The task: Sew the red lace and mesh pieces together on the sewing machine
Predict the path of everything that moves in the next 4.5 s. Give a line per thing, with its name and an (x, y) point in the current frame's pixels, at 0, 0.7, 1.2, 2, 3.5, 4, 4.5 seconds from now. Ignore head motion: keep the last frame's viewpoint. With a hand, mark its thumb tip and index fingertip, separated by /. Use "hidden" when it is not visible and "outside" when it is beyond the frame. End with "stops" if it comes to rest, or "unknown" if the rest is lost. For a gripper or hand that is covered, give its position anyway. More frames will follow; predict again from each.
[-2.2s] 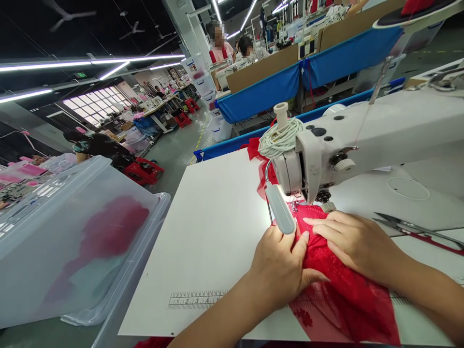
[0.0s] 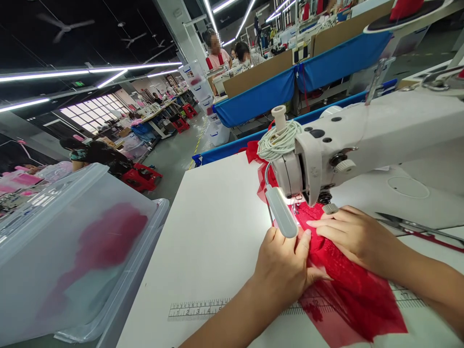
red lace and mesh fabric: (331, 261) (327, 253) (329, 256) (325, 253) (304, 224) (309, 231) (317, 250)
left hand: (341, 284)/(307, 230) (329, 265)/(302, 221) (327, 262)/(303, 236) (332, 268)/(305, 225) unknown
right hand: (333, 231)/(315, 237) (332, 227)/(309, 228) (333, 230)/(311, 235) (329, 227)/(312, 231) (318, 207)/(309, 193) (315, 218)/(319, 218) (320, 240)/(314, 219)

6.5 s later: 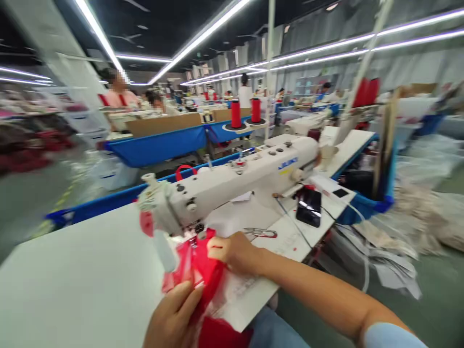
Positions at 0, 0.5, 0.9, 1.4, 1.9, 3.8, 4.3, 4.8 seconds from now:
red lace and mesh fabric: (201, 268) (206, 276) (206, 275) (205, 281) (205, 275) (213, 255) (215, 256) (215, 274)
right hand: (217, 259)/(215, 264) (227, 260)/(219, 271) (218, 260)/(216, 271) (223, 258)/(218, 271) (222, 257)/(215, 269) unknown

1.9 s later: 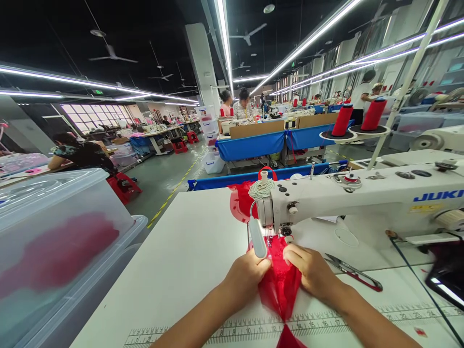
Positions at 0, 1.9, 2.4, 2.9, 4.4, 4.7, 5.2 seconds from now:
red lace and mesh fabric: (278, 271) (292, 257) (292, 258) (288, 276) (290, 281) stops
left hand: (253, 271)/(260, 279) (266, 257)/(256, 248) (271, 262)/(266, 268) (266, 264)/(266, 277) (264, 270)/(274, 260) stops

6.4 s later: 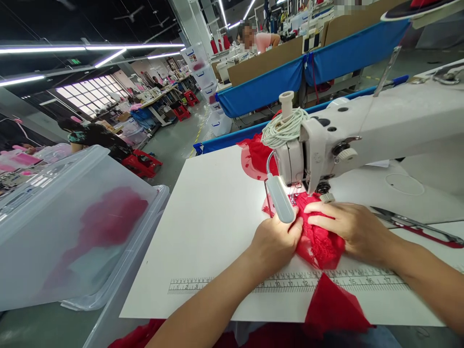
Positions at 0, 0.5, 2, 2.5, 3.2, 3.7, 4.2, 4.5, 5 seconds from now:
red lace and mesh fabric: (318, 235) (316, 215) (318, 234) (317, 232) (315, 229) (315, 228) (313, 226) (306, 219) (308, 220)
left hand: (297, 230)/(300, 225) (297, 226)/(289, 225) (291, 238)/(304, 221) (291, 234)/(302, 217) (307, 250)/(303, 220) (305, 248)/(302, 216) (305, 228)/(300, 225) (291, 218)/(308, 215) (300, 225)/(300, 229)

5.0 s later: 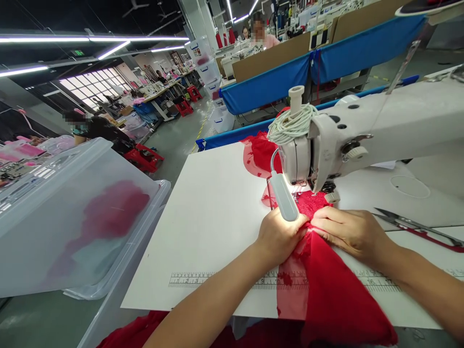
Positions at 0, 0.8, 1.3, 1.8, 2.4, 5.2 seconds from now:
left hand: (302, 223)/(302, 228) (300, 227)/(302, 230) (326, 265)/(306, 223) (330, 265)/(306, 222) (321, 255)/(303, 216) (299, 213)/(298, 220)
right hand: (320, 228)/(314, 230) (341, 222)/(320, 223) (342, 221)/(328, 229) (342, 219)/(331, 229) (341, 213)/(327, 222) (316, 212)/(307, 211)

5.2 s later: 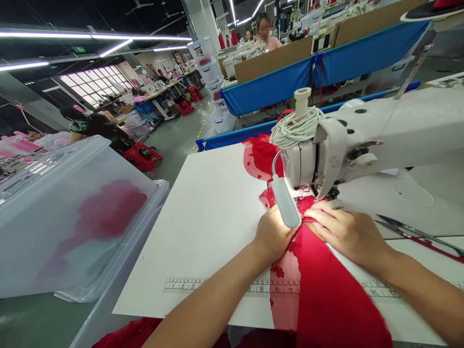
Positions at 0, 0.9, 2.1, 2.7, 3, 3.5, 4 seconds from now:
left hand: (300, 218)/(299, 226) (338, 271)/(307, 224) (327, 257)/(300, 214) (330, 262)/(303, 218) (334, 264)/(303, 220) (329, 258)/(302, 217) (322, 253)/(302, 213)
right hand: (318, 218)/(308, 216) (328, 220)/(324, 230) (317, 213)/(318, 221) (326, 218)/(311, 225) (327, 217)/(312, 223) (327, 216)/(316, 226) (325, 213)/(315, 223)

